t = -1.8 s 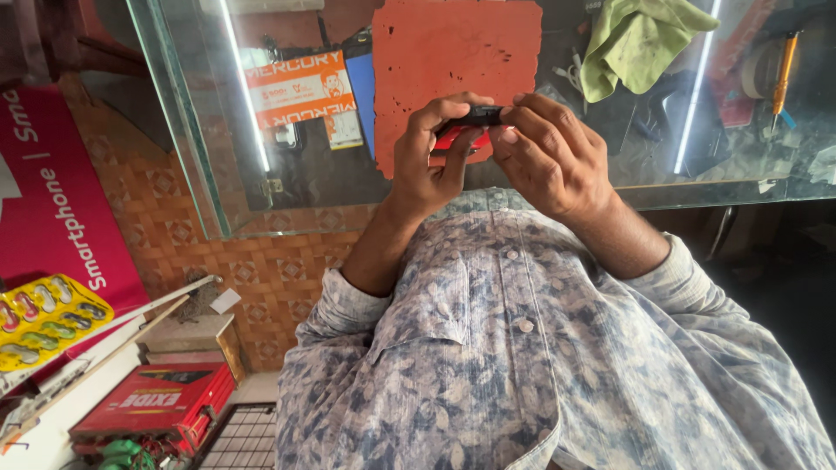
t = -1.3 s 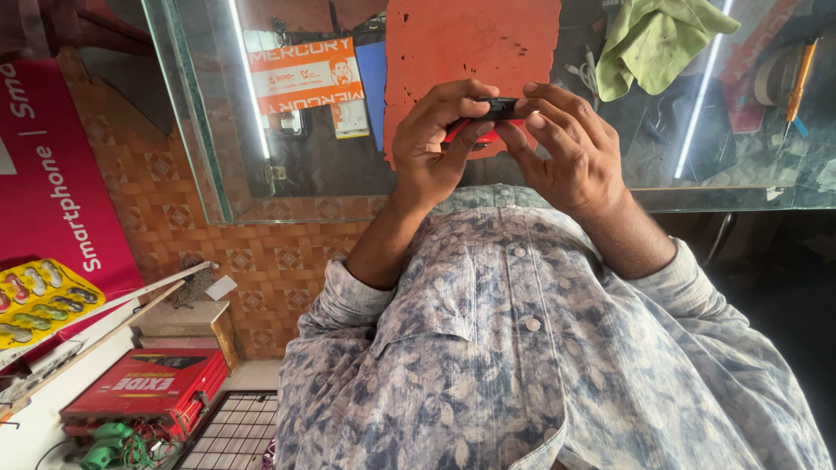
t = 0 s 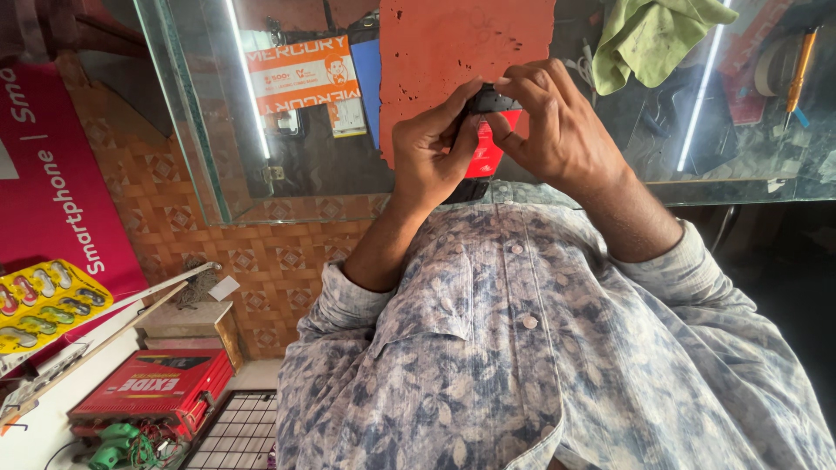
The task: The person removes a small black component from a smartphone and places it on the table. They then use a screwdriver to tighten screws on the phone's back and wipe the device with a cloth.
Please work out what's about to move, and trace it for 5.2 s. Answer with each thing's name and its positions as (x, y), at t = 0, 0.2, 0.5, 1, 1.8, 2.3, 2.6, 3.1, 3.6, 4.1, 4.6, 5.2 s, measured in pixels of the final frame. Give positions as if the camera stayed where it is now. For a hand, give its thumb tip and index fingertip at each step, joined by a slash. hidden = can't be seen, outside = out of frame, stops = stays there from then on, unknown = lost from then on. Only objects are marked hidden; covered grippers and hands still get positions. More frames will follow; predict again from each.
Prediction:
black smartphone with red battery: (481, 148) (482, 155) (484, 153) (487, 153) (496, 181) (495, 181) (496, 180) (497, 178) (500, 178) (501, 179) (502, 181) (508, 185)
small black plastic phone cover piece: (496, 99) (496, 106) (501, 105) (504, 104) (533, 141) (524, 168) (580, 120) (562, 102) (571, 70) stops
left hand: (476, 121)/(475, 81) (475, 125)/(476, 89) (479, 126)/(479, 87) (476, 124)/(474, 81) (496, 161)/(501, 108) (479, 144)/(492, 113) (485, 139)/(492, 115) (482, 137)/(491, 110) (485, 143)/(499, 115) (488, 144)/(500, 109) (494, 152)/(507, 117) (495, 153)/(507, 126)
right hand: (490, 115)/(513, 78) (494, 121)/(509, 95) (496, 115)/(518, 88) (498, 120)/(549, 74) (524, 153)/(605, 97) (530, 177)/(574, 139) (599, 128)/(649, 100) (564, 95)/(571, 69) (557, 130)/(591, 105) (530, 129)/(562, 102) (540, 129)/(559, 116) (537, 154)/(585, 111)

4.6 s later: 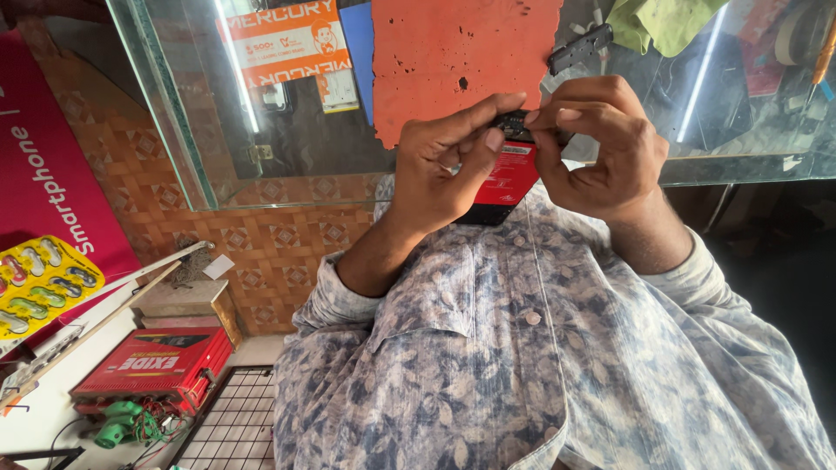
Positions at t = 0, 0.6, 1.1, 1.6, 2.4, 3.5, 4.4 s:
black smartphone with red battery: (504, 171) (510, 175) (520, 179) (512, 172) (541, 214) (465, 156) (477, 157)
small black plastic phone cover piece: (580, 48) (580, 48) (580, 48) (580, 48) (580, 48) (580, 48) (506, 102)
left hand: (495, 138)/(510, 100) (496, 140)/(509, 110) (506, 155)/(518, 123) (498, 140)/(503, 109) (530, 162)/(538, 111) (452, 95)/(450, 73) (465, 109)/(482, 66)
right hand: (546, 113)/(569, 102) (542, 141)/(597, 95) (558, 150)/(608, 93) (556, 145)/(595, 86) (586, 165)/(652, 97) (585, 76)/(590, 45) (509, 120)/(538, 88)

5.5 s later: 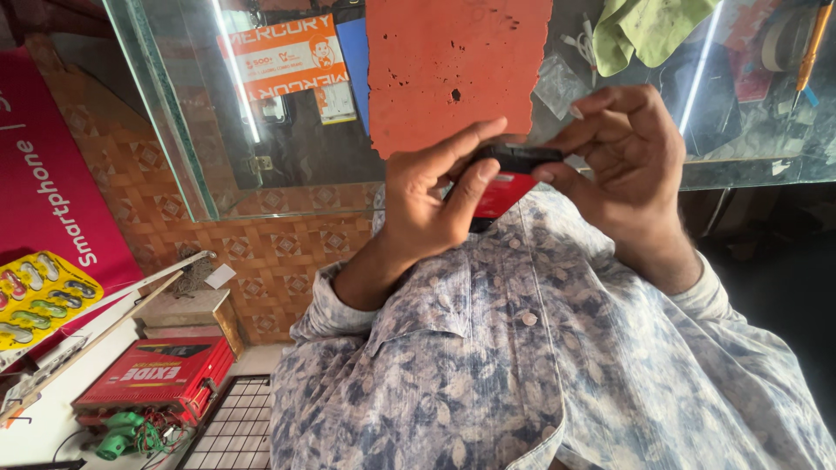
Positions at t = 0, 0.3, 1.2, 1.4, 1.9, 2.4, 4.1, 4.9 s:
black smartphone with red battery: (499, 187) (498, 186) (438, 84) stops
small black plastic phone cover piece: (521, 155) (514, 166) (495, 80) stops
orange precision screwdriver: (813, 48) (813, 48) (813, 48) (813, 48) (813, 48) (813, 48) hidden (543, 93)
left hand: (494, 163)/(495, 121) (508, 165)/(508, 153) (512, 67)/(507, 32) (511, 71)/(503, 36) (504, 39)/(498, 25) (498, 18)/(486, 18) (471, 116)/(453, 97) (477, 129)/(454, 110)
right hand: (549, 162)/(586, 104) (535, 176)/(580, 128) (566, 89)/(566, 90) (557, 99)/(553, 94) (571, 86)/(574, 88) (586, 71)/(584, 76) (802, 70)/(824, 39) (534, 104)/(569, 76)

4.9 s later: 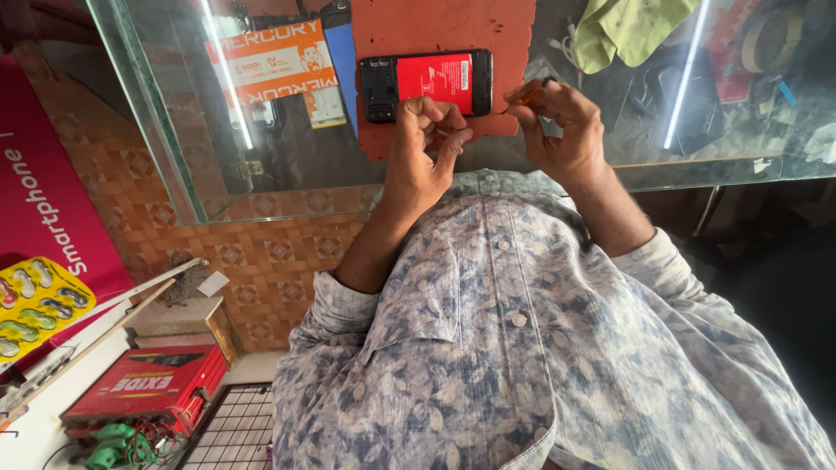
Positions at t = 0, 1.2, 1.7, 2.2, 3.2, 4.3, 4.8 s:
orange precision screwdriver: (528, 98) (534, 139) (514, 103) (493, 46) (487, 51) (554, 22) (625, 32)
left hand: (464, 133)/(440, 115) (484, 130)/(459, 110) (483, 98)/(458, 82) (469, 82)/(454, 33) (492, 116)/(473, 73) (501, 108)/(491, 57) (465, 38)/(472, 20)
right hand: (520, 107)/(554, 79) (508, 141)/(557, 143) (506, 103)/(538, 106) (494, 55)/(516, 36) (464, 50)/(493, 35) (539, 26)/outside (593, 34)/(691, 11)

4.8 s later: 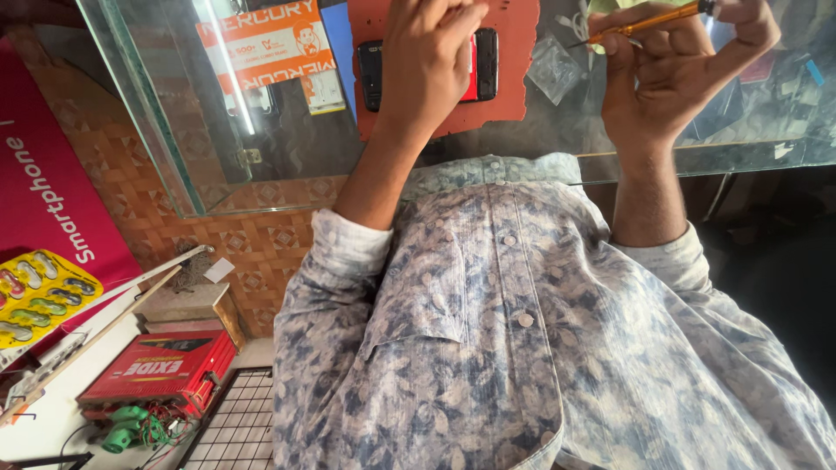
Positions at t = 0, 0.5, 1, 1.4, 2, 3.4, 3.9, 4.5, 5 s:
orange precision screwdriver: (650, 22) (652, 34) (578, 100) (567, 108) (525, 51) (512, 56) (516, 47) (530, 21) (501, 31)
left hand: (474, 25)/(481, 5) outside (484, 102)/(459, 80) (496, 109)/(458, 91) (474, 83)/(480, 41) (505, 96)/(481, 30) (515, 112)/(467, 30) (515, 108)/(460, 25) (504, 100)/(459, 26)
right hand: (613, 22)/(726, 0) (617, 37)/(715, 22) (547, 98)/(624, 102) (534, 109)/(608, 115) (525, 57)/(557, 48) (491, 61)/(528, 49) (501, 48)/(535, 33) (511, 28)/(564, 3) (498, 42)/(515, 32)

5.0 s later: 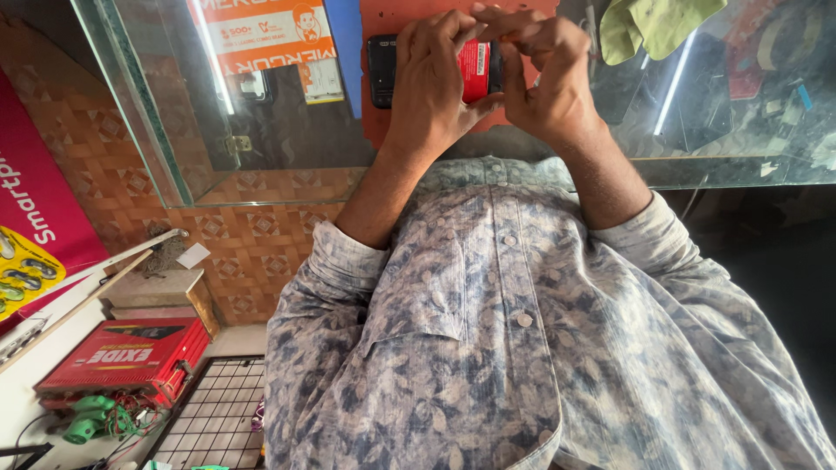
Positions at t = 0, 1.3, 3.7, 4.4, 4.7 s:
orange precision screwdriver: (515, 29) (511, 30) (655, 64) (576, 138) (570, 136)
left hand: (508, 99)/(470, 20) (508, 97)/(469, 22) (501, 8)/(489, 16) (504, 126)/(479, 98) (507, 127)/(482, 99)
right hand: (510, 40)/(531, 31) (499, 35)/(537, 18) (612, 68)/(714, 55) (539, 134)/(632, 139) (534, 135)/(623, 138)

